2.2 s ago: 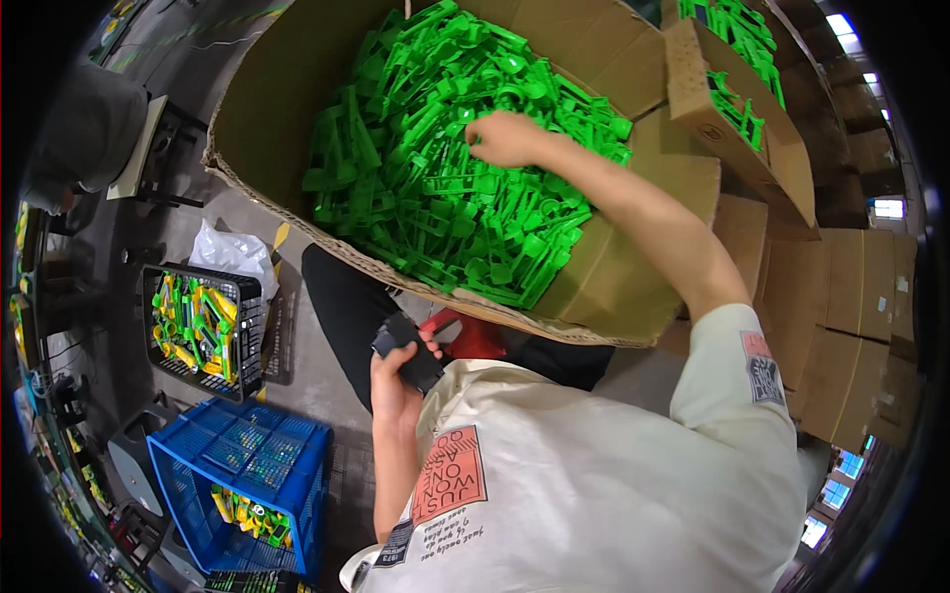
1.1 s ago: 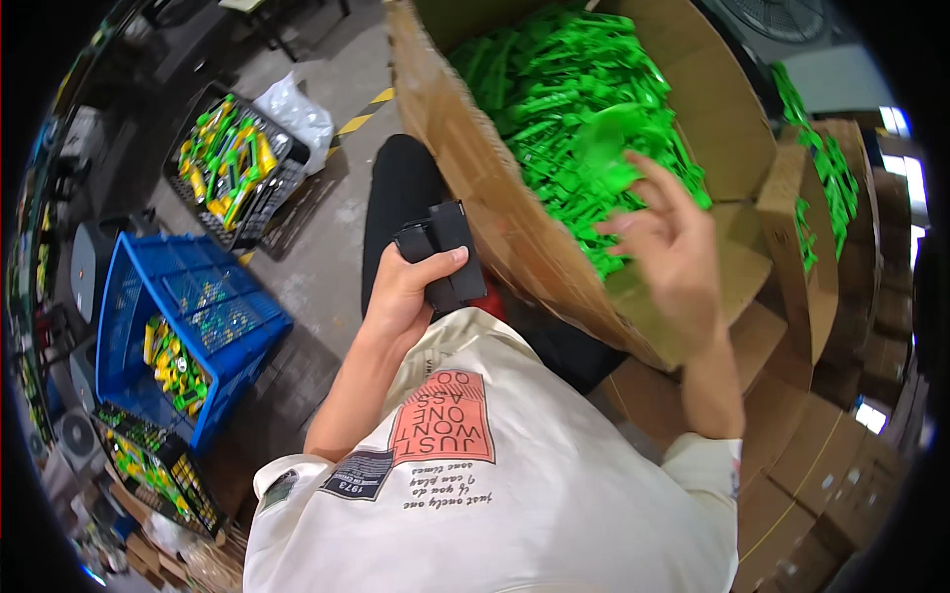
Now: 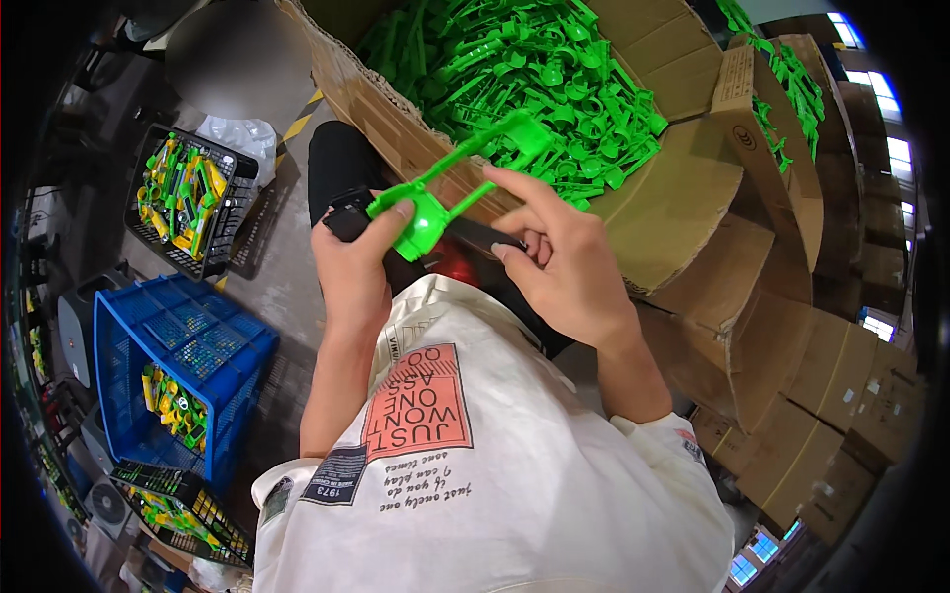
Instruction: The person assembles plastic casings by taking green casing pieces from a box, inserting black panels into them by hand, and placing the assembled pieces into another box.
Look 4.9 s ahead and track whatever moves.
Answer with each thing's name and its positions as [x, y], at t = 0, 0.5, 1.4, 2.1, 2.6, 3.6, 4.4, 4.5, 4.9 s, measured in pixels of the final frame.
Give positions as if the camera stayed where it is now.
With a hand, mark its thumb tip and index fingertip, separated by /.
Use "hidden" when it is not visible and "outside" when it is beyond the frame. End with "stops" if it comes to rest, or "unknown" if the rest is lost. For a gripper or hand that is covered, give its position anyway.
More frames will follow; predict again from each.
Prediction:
stack of black panels: [349, 216] [353, 223] [359, 225] [358, 220] [358, 219] [353, 222] [355, 216] [351, 217] [317, 243]
green plastic casing: [460, 181] [459, 182] [461, 186] [461, 184] [457, 183] [456, 187] [470, 212] [468, 212] [457, 240]
black rectangular panel: [484, 237] [468, 216] [457, 170] [466, 183] [465, 171] [468, 174] [480, 206] [477, 207] [470, 236]
left hand: [408, 207]/[398, 197] [402, 217]/[396, 208] [411, 218]/[409, 213] [414, 216]/[402, 211] [416, 211]/[402, 209] [411, 213]/[397, 212] [411, 223]/[399, 215] [409, 225]/[394, 216] [379, 256]/[353, 237]
right hand: [512, 244]/[501, 175] [501, 202]/[499, 177] [487, 177]/[515, 172] [501, 165]/[517, 149] [506, 146]/[518, 130] [506, 141]/[535, 123] [523, 197]/[565, 188] [519, 200]/[557, 190] [509, 238]/[529, 223]

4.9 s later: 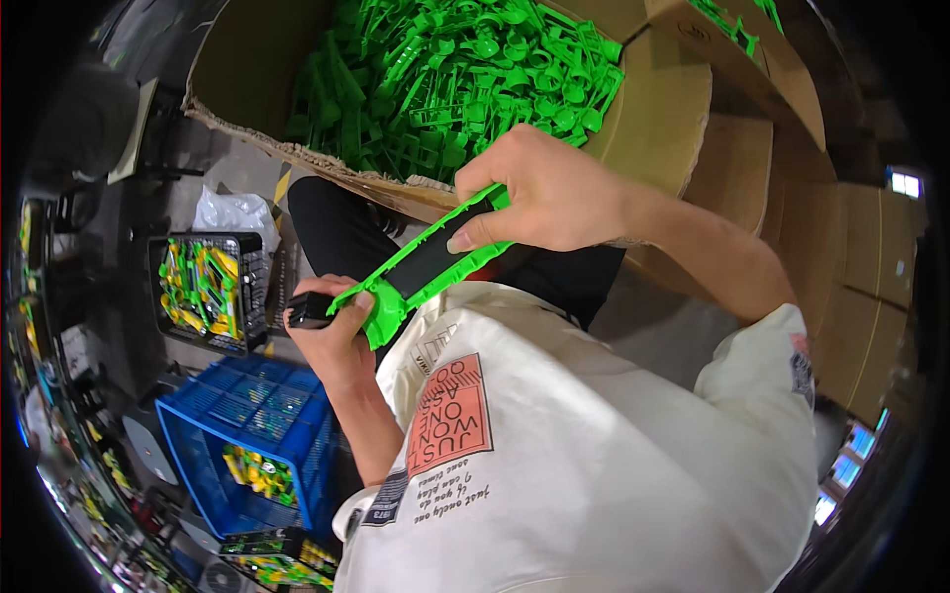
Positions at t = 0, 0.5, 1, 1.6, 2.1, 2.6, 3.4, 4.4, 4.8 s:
stack of black panels: [309, 310] [302, 345] [291, 338] [367, 291] [379, 278] [363, 284] [376, 271] [368, 273] [374, 279]
green plastic casing: [426, 262] [433, 290] [456, 305] outside hidden hidden hidden hidden hidden
black rectangular panel: [436, 254] [446, 279] [461, 297] outside hidden hidden hidden hidden hidden
left hand: [367, 299]/[338, 292] [359, 336]/[333, 324] [335, 342]/[313, 314] [332, 253]/[356, 252] [384, 267]/[377, 247] [374, 268]/[365, 264] [371, 260]/[375, 251] [362, 256]/[365, 246] [365, 256]/[369, 244]
right hand: [466, 246]/[487, 220] [486, 277]/[493, 246] [514, 234]/[525, 277] [759, 8]/[735, 3] [511, 5]/[511, 6] [361, 160]/[355, 148] outside unknown

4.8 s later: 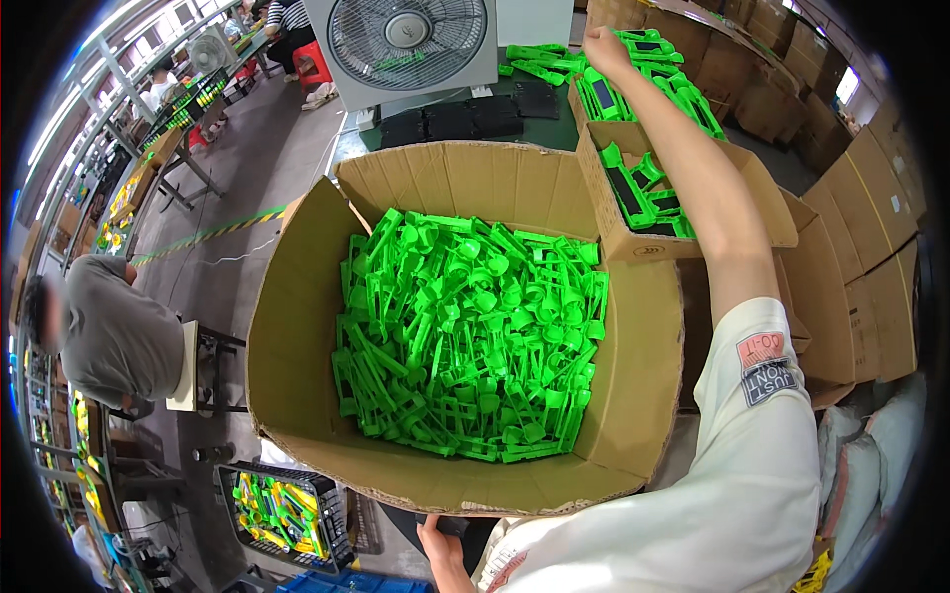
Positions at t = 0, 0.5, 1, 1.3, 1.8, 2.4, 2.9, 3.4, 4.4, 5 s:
stack of black panels: [448, 525] [445, 527] [443, 526] [439, 525] [440, 547] [446, 520] [452, 514] [448, 511] [446, 543] [451, 543]
green plastic casing: hidden hidden hidden [385, 397] [432, 466] [491, 489] [490, 485] [493, 482] [495, 490] [494, 499]
black rectangular panel: hidden hidden hidden hidden [474, 544] [521, 529] [489, 480] [497, 480] [489, 509] [495, 492]
left hand: [436, 509]/[437, 498] [443, 511]/[436, 498] [443, 516]/[441, 509] [443, 516]/[435, 509] [468, 540]/[454, 524] [470, 516]/[466, 514] [475, 508]/[472, 505] [473, 510]/[471, 505] [472, 526]/[467, 526] [481, 524]/[476, 527]
right hand: [582, 36]/[586, 30] [397, 212]/[400, 206] [394, 400]/[388, 396] [394, 399]/[392, 394] [485, 558]/[437, 508] [533, 546]/[497, 503] [471, 482]/[474, 451] [491, 479]/[497, 457] [482, 502]/[498, 497] [490, 481]/[504, 474]

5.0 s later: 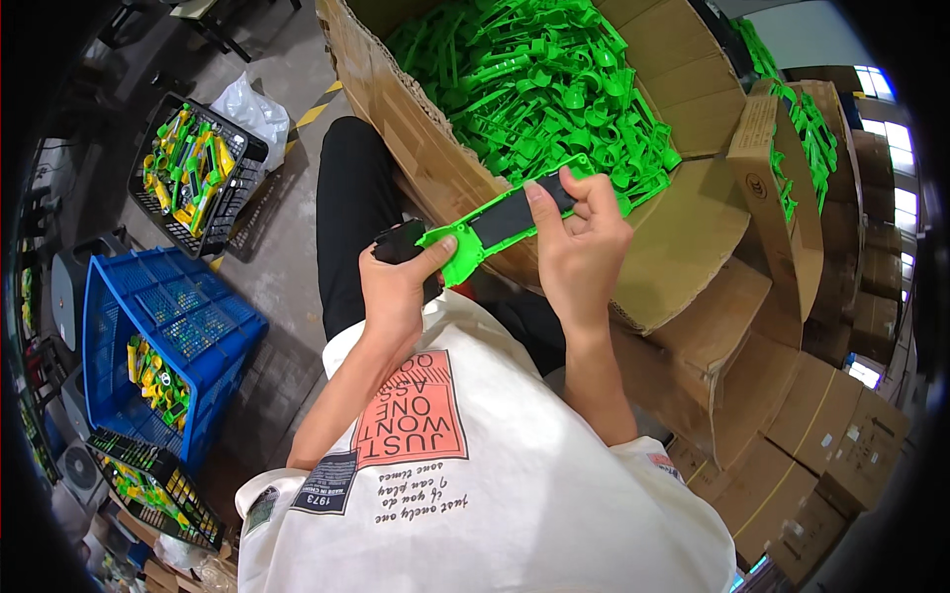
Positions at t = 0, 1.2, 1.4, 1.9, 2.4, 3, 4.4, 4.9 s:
stack of black panels: [399, 243] [400, 238] [396, 235] [367, 277] [400, 267] [409, 257] [383, 225] [442, 218]
green plastic casing: [505, 221] [518, 234] [519, 246] [532, 297] [601, 258] [789, 188] hidden hidden
black rectangular panel: [521, 211] [531, 229] [533, 241] [546, 293] [611, 260] [788, 190] hidden hidden
green plastic casing: hidden hidden hidden hidden hidden hidden [603, 86] [507, 316]
black rectangular panel: hidden hidden hidden hidden hidden hidden [403, 210] [491, 214]
left hand: [456, 244]/[444, 243] [453, 241]/[436, 240] [453, 242]/[434, 238] [437, 289]/[414, 275] [431, 254]/[420, 247] [428, 228]/[432, 233] [409, 222]/[402, 206] [498, 234]/[494, 202]
right hand: [538, 189]/[558, 196] [570, 222]/[616, 213] [563, 240]/[586, 233] [589, 300]/[596, 287] [678, 266]/[664, 251] [799, 185]/[792, 193] [671, 78]/[656, 75] [488, 287]/[493, 267]

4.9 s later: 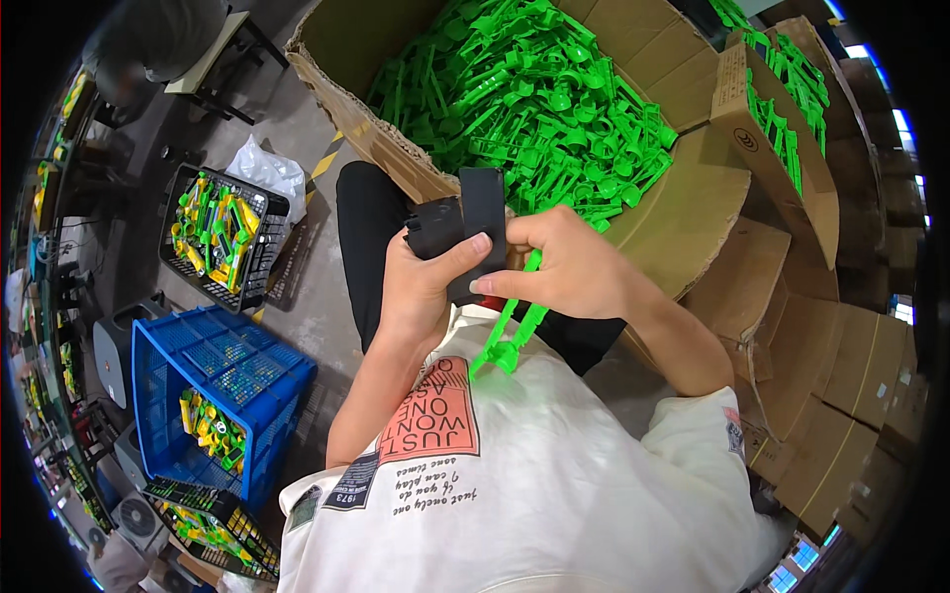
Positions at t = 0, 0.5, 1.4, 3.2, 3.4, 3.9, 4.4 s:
stack of black panels: [439, 237] [395, 279] [402, 307] [434, 245] [433, 246] [434, 237] [430, 231]
green plastic casing: [515, 314] [521, 305] [522, 334] [522, 235] [522, 232] [500, 223] [511, 211]
black rectangular panel: [482, 225] [486, 255] [488, 277] [591, 136] [616, 140] [498, 174] [510, 165]
left hand: [490, 241]/[483, 214] [459, 246]/[427, 245] [466, 252]/[440, 252] [469, 245]/[448, 245] [465, 243]/[447, 236] [463, 226]/[463, 233] [464, 221]/[455, 217]
right hand: [492, 290]/[496, 272] [517, 291]/[528, 275] [512, 322]/[532, 304] [594, 164]/[587, 170] [609, 180]/[614, 178] [528, 158]/[551, 176] [536, 148]/[557, 163]

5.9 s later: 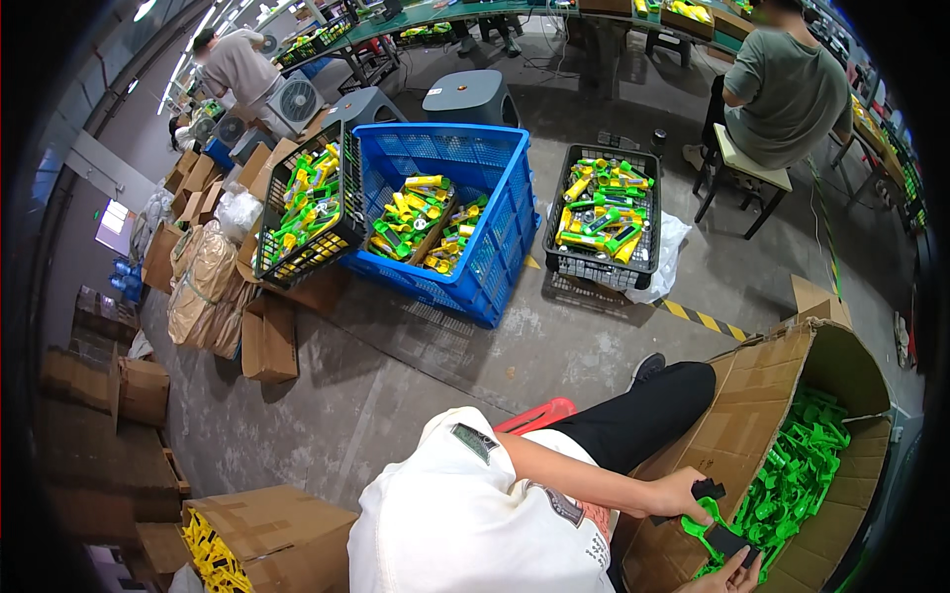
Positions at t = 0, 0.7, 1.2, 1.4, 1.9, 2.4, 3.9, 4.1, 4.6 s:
stack of black panels: [704, 491] [687, 486] [689, 483] [689, 482] [691, 481] [685, 482] [697, 482] [697, 483] [702, 475]
green plastic casing: [712, 540] [701, 533] [705, 538] [706, 537] [710, 534] [707, 534] [706, 544] [704, 554] [697, 563]
black rectangular panel: [730, 546] [730, 559] [721, 547] [722, 546] [719, 540] [722, 541] [712, 549] [709, 559] [699, 568]
left hand: [706, 522]/[702, 512] [692, 516]/[686, 506] [694, 514]/[694, 504] [695, 513]/[695, 503] [696, 515]/[696, 505] [693, 514]/[691, 504] [695, 519]/[695, 506] [692, 523]/[694, 508] [696, 503]/[694, 490]
right hand: [752, 546]/[762, 555] [741, 569]/[749, 576] [724, 554]/[730, 565] [727, 550]/[732, 560] [732, 548]/[730, 559] [724, 544]/[725, 556] [718, 560]/[722, 563] [717, 571]/[723, 564] outside/[719, 576]

